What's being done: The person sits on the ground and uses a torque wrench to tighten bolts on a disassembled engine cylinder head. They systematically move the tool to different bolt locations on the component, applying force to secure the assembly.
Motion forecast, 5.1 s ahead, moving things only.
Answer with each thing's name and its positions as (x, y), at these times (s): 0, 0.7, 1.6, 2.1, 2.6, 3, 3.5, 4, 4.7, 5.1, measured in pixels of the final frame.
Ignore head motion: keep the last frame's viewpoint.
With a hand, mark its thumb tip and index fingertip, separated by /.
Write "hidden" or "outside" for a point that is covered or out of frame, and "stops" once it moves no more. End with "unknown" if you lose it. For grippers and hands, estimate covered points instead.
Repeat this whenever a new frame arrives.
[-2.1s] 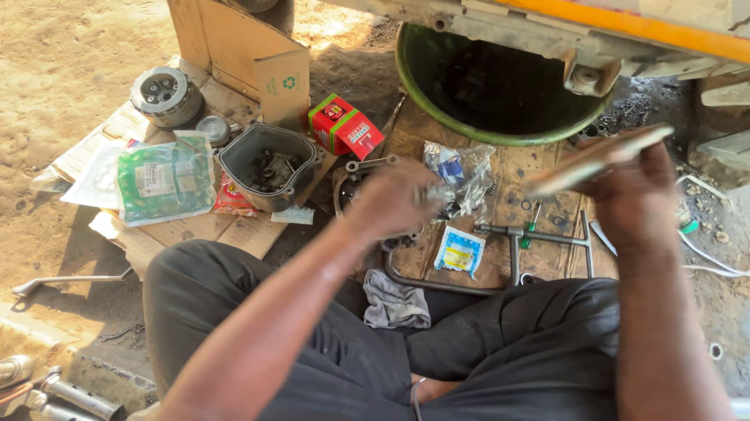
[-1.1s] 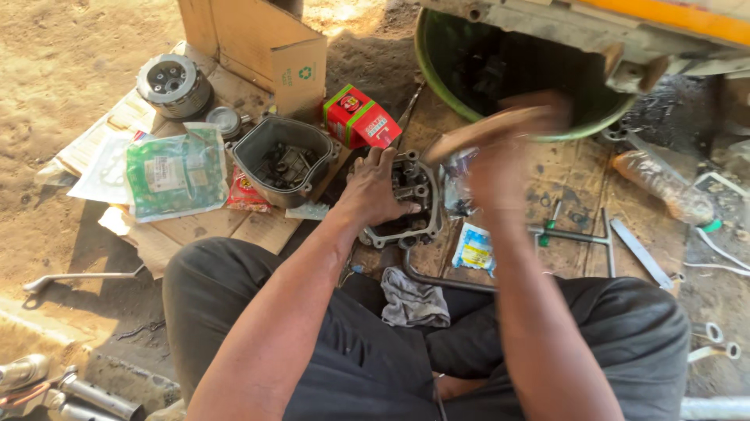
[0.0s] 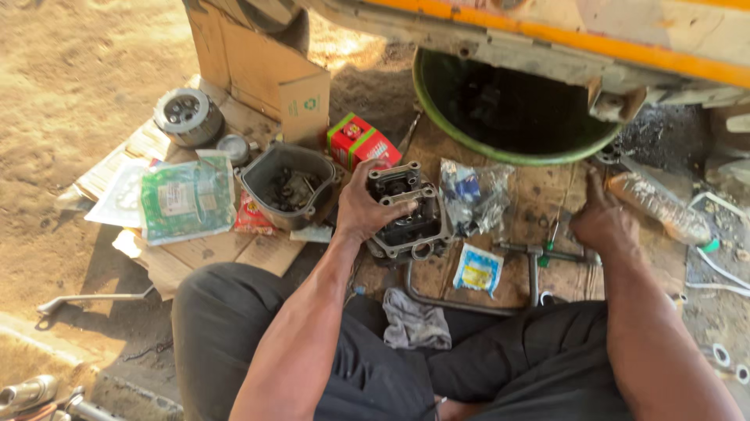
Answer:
engine cylinder head: (407, 210) (362, 171) (409, 219) (393, 208) (405, 211) (405, 211) (405, 211) (409, 213) (396, 205) (396, 203)
thick metal rod: (592, 210) (584, 195) (546, 235) stops
valve spring: hidden hidden hidden hidden (466, 212) (458, 219) (441, 212) (425, 242) (445, 223) (436, 224)
left hand: (411, 206)/(379, 163) (329, 162)/(369, 151) (410, 185)/(370, 165) (423, 222)/(379, 185) (316, 172)/(307, 167) (320, 165)/(313, 156) (444, 227)/(425, 200) (394, 233)/(386, 160) (409, 211)/(365, 171) (398, 223)/(360, 162)
right hand: (572, 213)/(594, 171) (583, 181)/(588, 205) (442, 204)/(429, 198) (427, 196)/(442, 185) (465, 216)/(456, 187) (451, 220)/(447, 200) (436, 236)/(435, 192) (414, 244)/(426, 223) (445, 225)/(446, 206) (433, 223)/(438, 206)

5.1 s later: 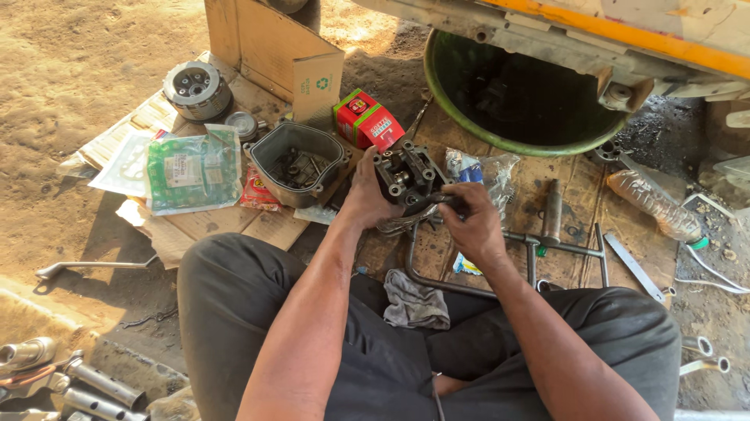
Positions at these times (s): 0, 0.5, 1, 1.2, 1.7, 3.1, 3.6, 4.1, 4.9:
C-shaped valve spring compressor with T-handle: (531, 260) (531, 260) (531, 260) (531, 260) (531, 260) (561, 262) (566, 251) (556, 241) (542, 240)
valve spring: (451, 201) (423, 201) stops
grey metal valve cover holding small parts: (298, 164) (298, 164) (298, 164) (298, 164) (298, 164) (298, 164) (298, 164) (298, 164) (315, 160)
left hand: (404, 208)/(371, 144) (399, 213)/(370, 145) (403, 214)/(369, 142) (404, 211)/(373, 140) (452, 213)/(453, 226) (494, 241)/(513, 216) (495, 250)/(518, 236) (501, 249)/(523, 221) (299, 131)/(284, 121)
right hand: (440, 207)/(446, 191) (410, 205)/(424, 195) (490, 223)/(489, 215) (471, 230)/(483, 219) (479, 231)/(486, 233) (529, 231)/(534, 257) (521, 246)/(538, 252) (522, 232)/(529, 223) (538, 217)/(521, 220)

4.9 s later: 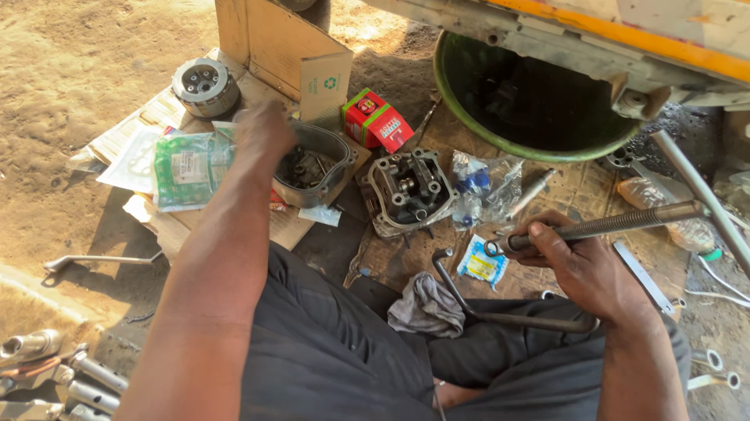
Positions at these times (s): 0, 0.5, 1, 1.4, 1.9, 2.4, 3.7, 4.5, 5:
engine cylinder head: (409, 192) (409, 192) (409, 192) (409, 192) (409, 192) (409, 192) (418, 192) (426, 196) (429, 198)
C-shaped valve spring compressor with T-handle: (545, 255) (532, 252) (530, 250) (531, 248) (541, 259) (551, 266) (545, 265) (544, 259) (544, 258)
left hand: (297, 133)/(282, 123) (278, 145)/(283, 125) (300, 142)/(299, 143) (310, 151)/(311, 153) (389, 183)/(396, 176) (423, 213)/(426, 214) (420, 207)/(377, 156) (428, 214)/(397, 167) (437, 217)/(392, 160)

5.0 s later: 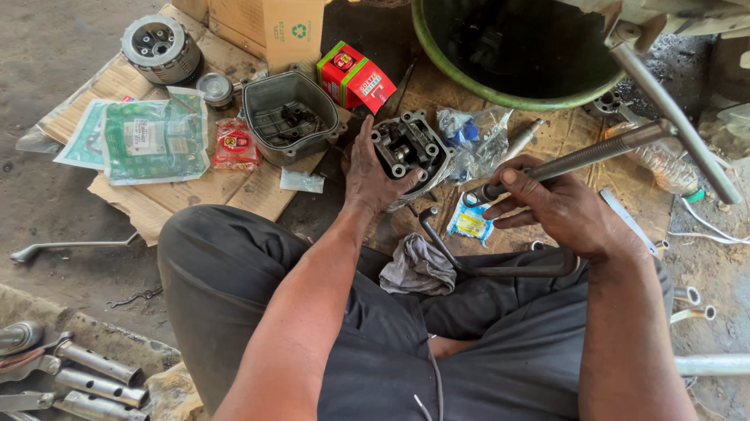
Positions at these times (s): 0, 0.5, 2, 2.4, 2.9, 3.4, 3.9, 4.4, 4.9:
C-shaped valve spring compressor with T-handle: (525, 205) (525, 205) (479, 154) (472, 148) (466, 141) (473, 140) (469, 136) (452, 134) (464, 125)
left hand: (418, 176)/(368, 116) (422, 180)/(361, 120) (415, 142)/(374, 120) (404, 134)/(370, 116) (406, 133)/(362, 105) (413, 139)/(418, 130) (437, 152)/(420, 122) (433, 139)/(418, 121) (434, 139)/(418, 120)
right hand: (512, 173)/(497, 177) (520, 170)/(502, 175) (439, 102)/(440, 129) (432, 103)/(433, 112) (415, 113)/(417, 118) (426, 104)/(435, 111) (425, 81)/(434, 106) (429, 69)/(449, 51) (431, 57)/(449, 18)

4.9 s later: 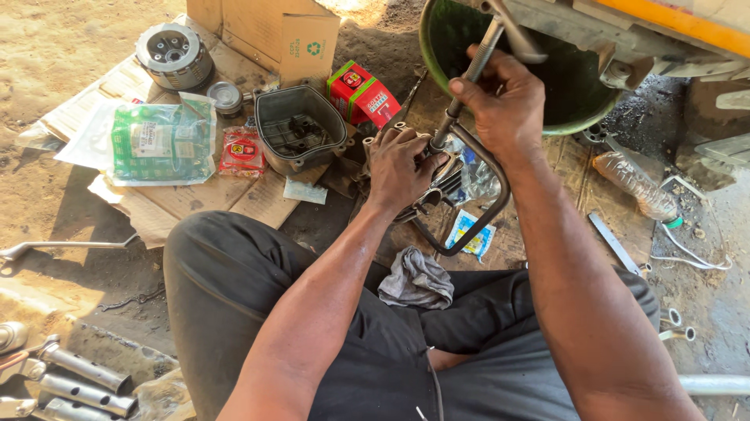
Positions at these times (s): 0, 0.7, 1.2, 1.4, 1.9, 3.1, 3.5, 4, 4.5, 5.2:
C-shaped valve spring compressor with T-handle: (478, 146) (476, 150) (475, 153) (465, 171) (477, 162) (492, 163) (483, 160) (486, 157) stops
right hand: (451, 83)/(469, 49) (445, 90)/(459, 55) (437, 92)/(452, 61) (438, 94)/(453, 69) (442, 93)/(456, 70) (456, 88)/(452, 78) (451, 95)/(461, 58) (444, 92)/(461, 54) (446, 81)/(459, 57) (463, 82)/(465, 48)

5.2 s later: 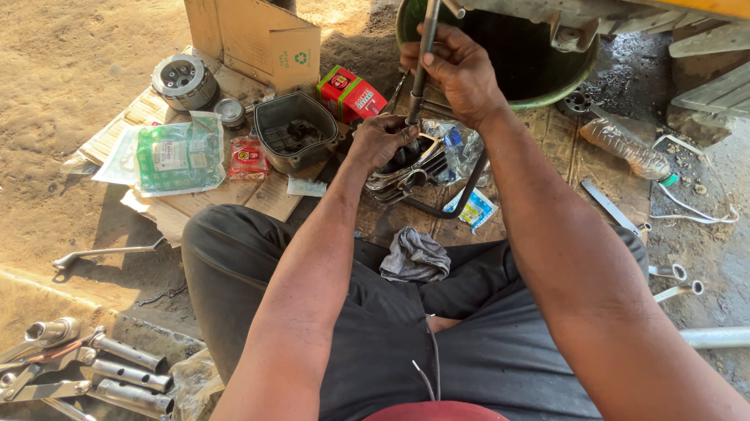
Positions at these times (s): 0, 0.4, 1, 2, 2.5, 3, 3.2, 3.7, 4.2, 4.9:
C-shaped valve spring compressor with T-handle: (451, 117) (449, 114) (447, 116) (450, 125) (448, 127) (442, 127) (440, 130) (439, 123) (438, 127) (429, 129)
left hand: (421, 132)/(415, 126) (421, 131)/(415, 124) (420, 134)/(414, 127) (414, 144)/(407, 124) (402, 153)/(401, 123) (408, 160)/(401, 134) (409, 158)/(406, 132) (409, 150)/(405, 137) stops
right hand: (421, 57)/(420, 29) (423, 56)/(426, 23) (420, 58)/(416, 32) (399, 99)/(406, 114) (388, 97)/(404, 118) (381, 92)/(396, 120) (382, 83)/(400, 110) (408, 59)/(397, 43) (385, 66)/(405, 27) (382, 49)/(381, 31)

